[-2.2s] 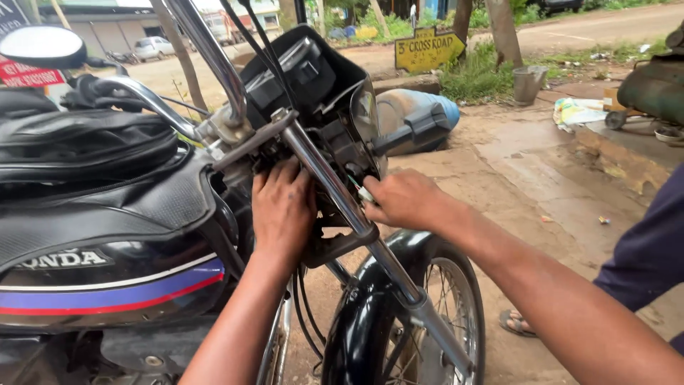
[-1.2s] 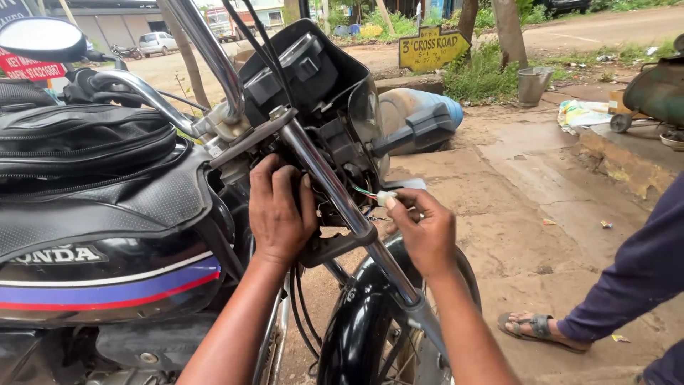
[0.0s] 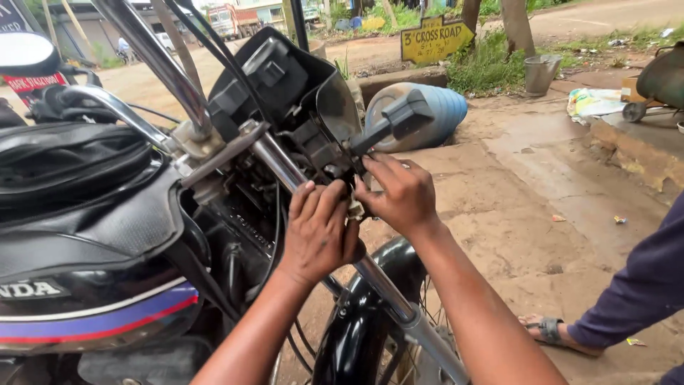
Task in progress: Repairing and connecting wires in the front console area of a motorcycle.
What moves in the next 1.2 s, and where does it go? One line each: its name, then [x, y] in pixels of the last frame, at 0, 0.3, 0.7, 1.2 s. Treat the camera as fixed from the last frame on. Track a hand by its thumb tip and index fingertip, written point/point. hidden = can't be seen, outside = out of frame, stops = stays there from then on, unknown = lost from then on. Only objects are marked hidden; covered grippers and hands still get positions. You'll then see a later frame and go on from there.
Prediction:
white plastic wiring connector: [355, 210] [348, 189] [348, 171] [354, 183]
left hand: [353, 215]/[346, 190] [344, 195]/[339, 177] [350, 184]/[340, 167] [357, 191]/[349, 175]

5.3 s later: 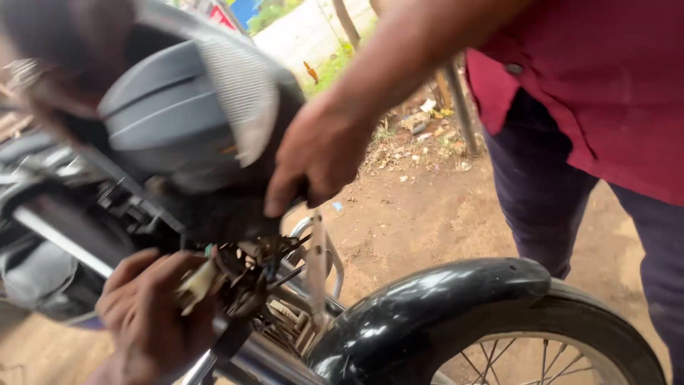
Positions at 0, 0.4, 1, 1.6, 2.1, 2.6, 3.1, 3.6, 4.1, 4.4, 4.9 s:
white plastic wiring connector: [197, 284] [198, 263] [127, 283] [143, 298] [155, 309] [178, 282] [139, 292] [219, 251] [235, 244] stops
thin yellowish wire with stripped end: hidden hidden hidden hidden hidden hidden hidden hidden [204, 291] [242, 295] [262, 303]
left hand: [217, 273]/[195, 256] [210, 260]/[190, 240] [128, 286]/[90, 265] [60, 357]/[33, 319] [17, 320]/[15, 299] [150, 284]/[172, 238] [94, 246]/[180, 213] [106, 235]/[195, 212] [100, 239]/[183, 210] [83, 243]/[177, 211] [8, 277]/[74, 238]

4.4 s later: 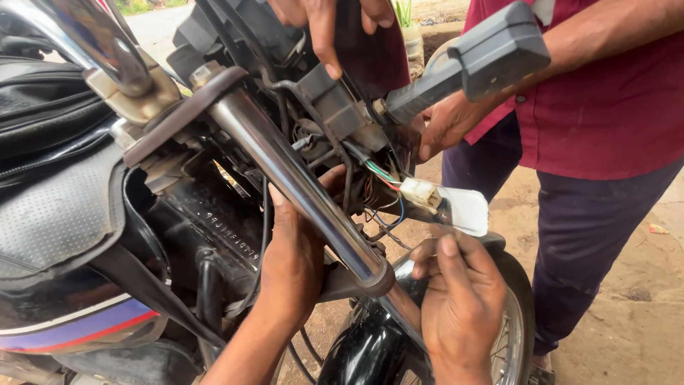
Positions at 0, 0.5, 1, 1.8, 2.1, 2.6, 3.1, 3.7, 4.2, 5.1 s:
white plastic wiring connector: [420, 194] [420, 194] [420, 194] [339, 180] [346, 183] [344, 184] [345, 183] [354, 188] [357, 201] [348, 147]
thin yellowish wire with stripped end: [436, 231] [481, 222] [503, 229] [478, 261] [482, 263] [517, 289] [511, 296] [382, 227] [382, 248] hidden
left hand: [274, 192]/[337, 172] [273, 208]/[282, 183] [341, 289]/[328, 256] [339, 216]/[329, 180] [343, 210]/[322, 176] [345, 213]/[326, 179] [349, 215]/[330, 178] [344, 227]/[330, 188] [347, 236]/[342, 193] [347, 170]/[327, 142]
right hand: [447, 243]/[434, 230] [471, 252]/[452, 243] [481, 262]/[457, 260] [468, 269]/[433, 279] [466, 272]/[428, 277] [496, 285]/[450, 283] [483, 292]/[446, 285] [361, 235]/[368, 176] [376, 204]/[362, 146] [353, 224]/[350, 207]

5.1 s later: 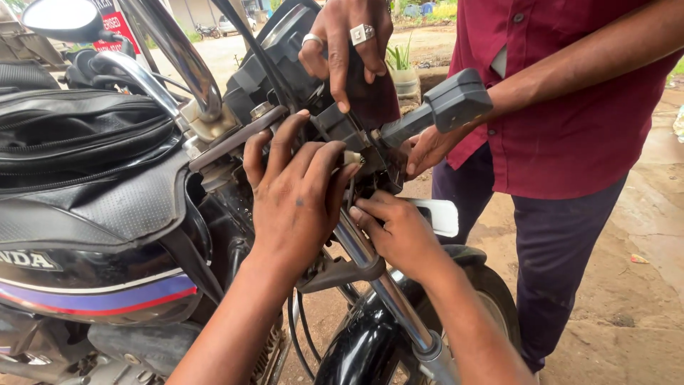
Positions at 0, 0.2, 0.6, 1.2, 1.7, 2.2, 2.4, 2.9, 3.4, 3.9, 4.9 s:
left hand: [350, 164]/[339, 147] [354, 162]/[341, 144] [360, 193]/[358, 165] [357, 178]/[340, 175] [354, 179]/[342, 176] [351, 174]/[338, 175] [356, 174]/[338, 176] [358, 172]/[341, 175] [359, 177]/[343, 178] [364, 179]/[344, 179] [377, 181]/[359, 181]
right hand: [354, 210]/[352, 200] [354, 222]/[349, 214] [366, 222]/[355, 209] [389, 190]/[384, 173] [376, 175]/[373, 170] [370, 165]/[375, 148] [369, 167]/[368, 145] [364, 170]/[365, 149] [367, 157]/[362, 144] [369, 152]/[367, 156] [365, 159]/[362, 163]

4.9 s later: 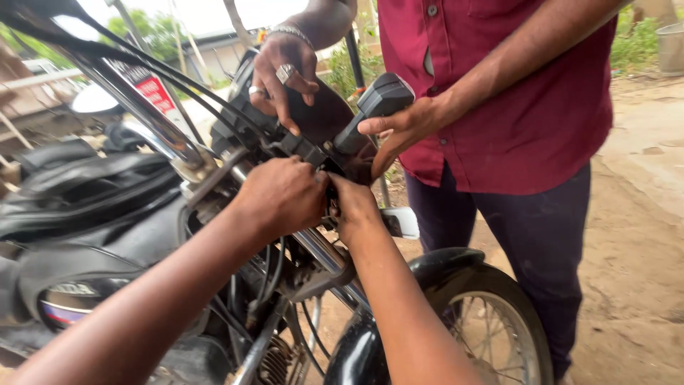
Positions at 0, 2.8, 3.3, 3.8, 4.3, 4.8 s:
left hand: [319, 191]/[307, 193] [352, 164]/[343, 164] [351, 163]/[345, 167] [356, 172]/[345, 163] [352, 173]/[344, 170] [342, 181]/[342, 170]
right hand: [327, 172]/[327, 177] [365, 146]/[370, 158] unknown

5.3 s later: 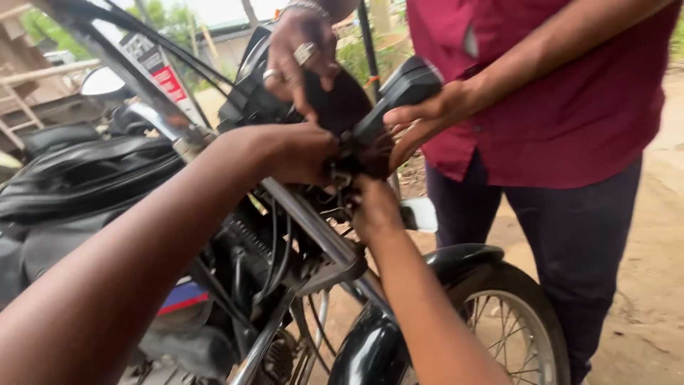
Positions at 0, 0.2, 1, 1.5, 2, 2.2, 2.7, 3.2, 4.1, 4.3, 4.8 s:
white plastic wiring connector: [340, 176] [347, 173] [353, 174] [350, 180] [358, 190] [356, 190] [351, 190] [347, 191] [347, 190] hidden hidden
left hand: [321, 189]/[316, 176] [327, 177]/[321, 171] [317, 172]/[320, 160] [324, 205]/[334, 176] [343, 205]/[339, 189] [361, 203]/[350, 202] [364, 198]/[347, 201] [343, 198]/[329, 192] [351, 205]/[344, 206] [353, 200]/[347, 202] [352, 195]/[347, 197]
right hand: [353, 173]/[350, 168] [354, 177]/[349, 176] [355, 175]/[350, 174] [353, 180]/[350, 180] [355, 184]/[347, 178] [361, 180]/[352, 186] [355, 194]/[349, 197] [360, 191]/[348, 192] [345, 193]/[341, 195] [351, 185]/[339, 187] [354, 179]/[341, 187]

